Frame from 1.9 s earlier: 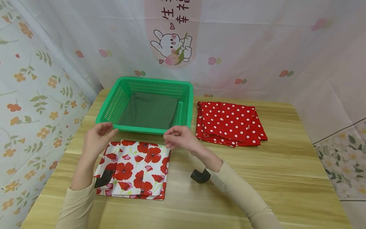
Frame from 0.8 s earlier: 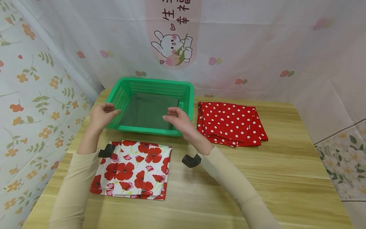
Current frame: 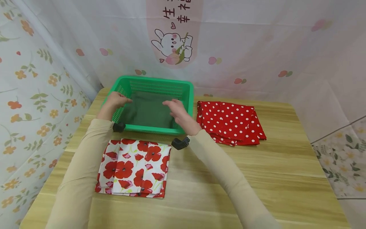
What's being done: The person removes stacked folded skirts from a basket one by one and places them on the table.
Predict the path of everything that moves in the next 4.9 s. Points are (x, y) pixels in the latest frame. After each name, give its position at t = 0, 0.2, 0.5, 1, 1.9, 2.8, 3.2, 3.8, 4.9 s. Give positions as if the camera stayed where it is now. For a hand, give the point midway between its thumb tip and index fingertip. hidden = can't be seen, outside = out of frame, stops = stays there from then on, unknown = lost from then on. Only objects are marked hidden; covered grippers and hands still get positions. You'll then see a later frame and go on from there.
folded dark green skirt: (149, 110) (149, 110) (149, 110) (149, 110) (150, 110) (150, 110) (150, 110) (150, 109) (151, 101)
left hand: (130, 102) (129, 100) (129, 99) (126, 100) (130, 105) (133, 108) (134, 108) (132, 102) (130, 92)
right hand: (170, 101) (170, 100) (172, 101) (176, 105) (173, 109) (169, 111) unknown

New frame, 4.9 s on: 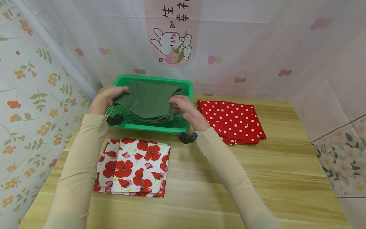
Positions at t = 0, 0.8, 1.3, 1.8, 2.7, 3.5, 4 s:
folded dark green skirt: (150, 101) (153, 102) (157, 106) (163, 113) (181, 129) (202, 147) (215, 161)
left hand: (130, 92) (130, 92) (131, 97) (138, 106) (156, 125) (178, 143) (191, 163)
right hand: (171, 101) (177, 100) (186, 106) (194, 113) (212, 130) (235, 149) (245, 163)

